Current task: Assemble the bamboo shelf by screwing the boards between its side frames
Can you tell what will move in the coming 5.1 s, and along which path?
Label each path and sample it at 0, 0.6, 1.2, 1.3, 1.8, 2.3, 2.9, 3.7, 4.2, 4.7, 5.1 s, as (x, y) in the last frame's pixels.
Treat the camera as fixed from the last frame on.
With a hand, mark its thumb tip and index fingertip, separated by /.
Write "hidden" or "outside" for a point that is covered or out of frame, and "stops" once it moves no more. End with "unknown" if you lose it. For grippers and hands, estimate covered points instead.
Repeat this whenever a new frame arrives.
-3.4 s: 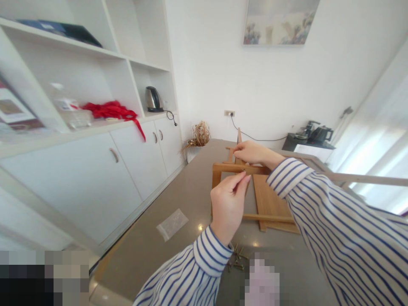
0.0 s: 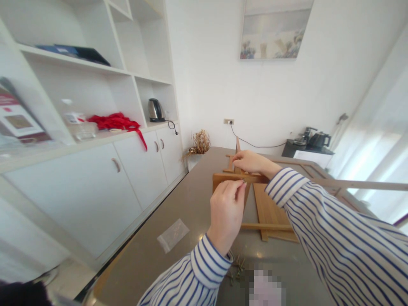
metal hex key: hidden hidden hidden (232, 250) (231, 251) (231, 245) (231, 239) (248, 195) (247, 190) (247, 190) (251, 190)
left hand: (243, 187)/(245, 186) (246, 188)/(247, 187) (240, 197)/(239, 194) (233, 203)/(232, 200) (224, 247)/(226, 247) (233, 247)/(227, 250) (225, 245)/(227, 246) (248, 203)/(249, 201) (248, 197)/(248, 196) (248, 194)/(249, 196) (253, 193)/(251, 200)

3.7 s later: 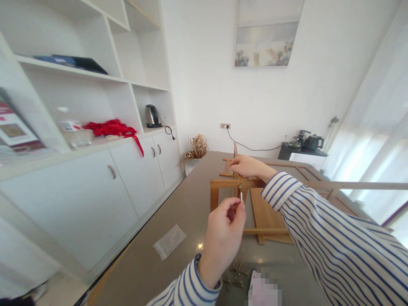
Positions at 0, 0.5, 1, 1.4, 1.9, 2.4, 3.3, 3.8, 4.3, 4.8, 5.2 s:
left hand: (242, 206)/(243, 204) (242, 200)/(243, 199) (242, 198)/(244, 199) (246, 196)/(245, 203) (245, 197)/(246, 207) (249, 195)/(250, 203) (252, 192)/(247, 205) (246, 193)/(251, 198) (249, 192)/(247, 202) (249, 189)/(244, 202) (243, 190)/(250, 197)

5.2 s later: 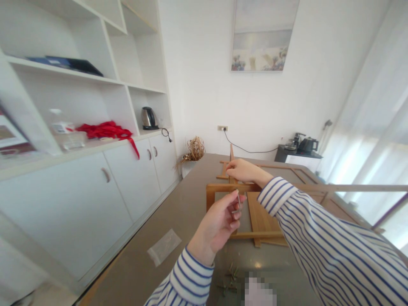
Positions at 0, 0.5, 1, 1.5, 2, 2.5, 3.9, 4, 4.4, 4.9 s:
metal hex key: (239, 201) (239, 202) (241, 204) (239, 203) (240, 203) (242, 202) (241, 209) (241, 208) (240, 202) (240, 203)
left hand: (238, 193)/(245, 200) (241, 195)/(243, 202) (243, 191)/(239, 204) (238, 193)/(244, 201) (242, 195)/(244, 202) (245, 194)/(240, 206) (246, 221)/(254, 231) (243, 222)/(251, 230) (243, 218)/(247, 227) (243, 217)/(247, 226)

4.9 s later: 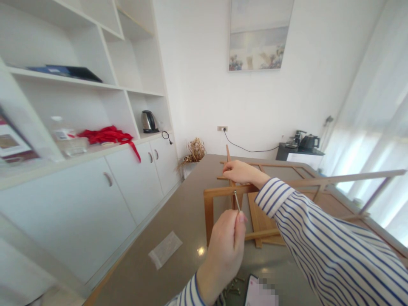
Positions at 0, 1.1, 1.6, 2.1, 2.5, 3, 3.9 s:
left hand: (241, 218)/(245, 227) (239, 216)/(244, 227) (245, 215)/(250, 228) (246, 215)/(250, 229) (250, 217)/(254, 232) (251, 219)/(255, 235) (248, 218)/(245, 234)

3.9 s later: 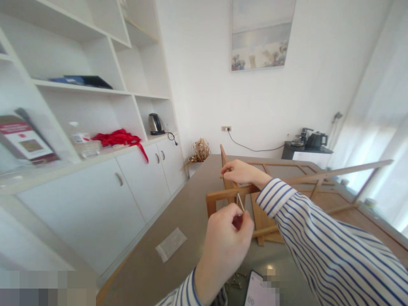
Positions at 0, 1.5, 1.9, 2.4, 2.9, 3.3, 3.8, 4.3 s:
left hand: (246, 214)/(243, 229) (240, 213)/(245, 201) (239, 216)/(246, 202) (243, 216)/(251, 205) (252, 210)/(249, 209) (251, 213)/(253, 214) (242, 216)/(245, 213) (244, 219)/(247, 211)

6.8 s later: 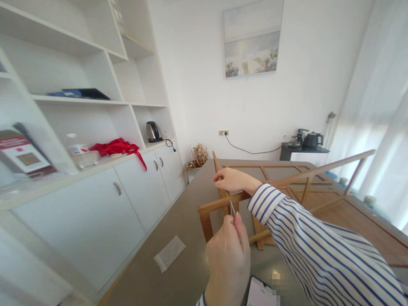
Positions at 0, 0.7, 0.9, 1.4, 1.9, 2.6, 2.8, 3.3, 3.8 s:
bamboo ladder-like side frame: (304, 175) (309, 177) (308, 176) (310, 179) (310, 178) (309, 183) (310, 184) (314, 183) (303, 187)
bamboo shelf board: (224, 192) (223, 193) (222, 193) (221, 194) (221, 193) (221, 190) (220, 189) (224, 190) (220, 183)
left hand: (235, 220)/(238, 232) (240, 218)/(249, 231) (240, 218)/(245, 232) (245, 221)/(236, 235) (247, 214)/(249, 233) (237, 244)/(228, 225) (238, 235)/(226, 219) (237, 234)/(230, 219) (235, 218)/(227, 200)
right hand: (217, 184)/(214, 184) (217, 185)/(213, 184) (217, 185)/(213, 185) (217, 185)/(213, 184) (217, 184)/(213, 184) (219, 183)/(216, 180) (219, 182)/(216, 179) (218, 179)/(215, 178) (226, 202)/(236, 204)

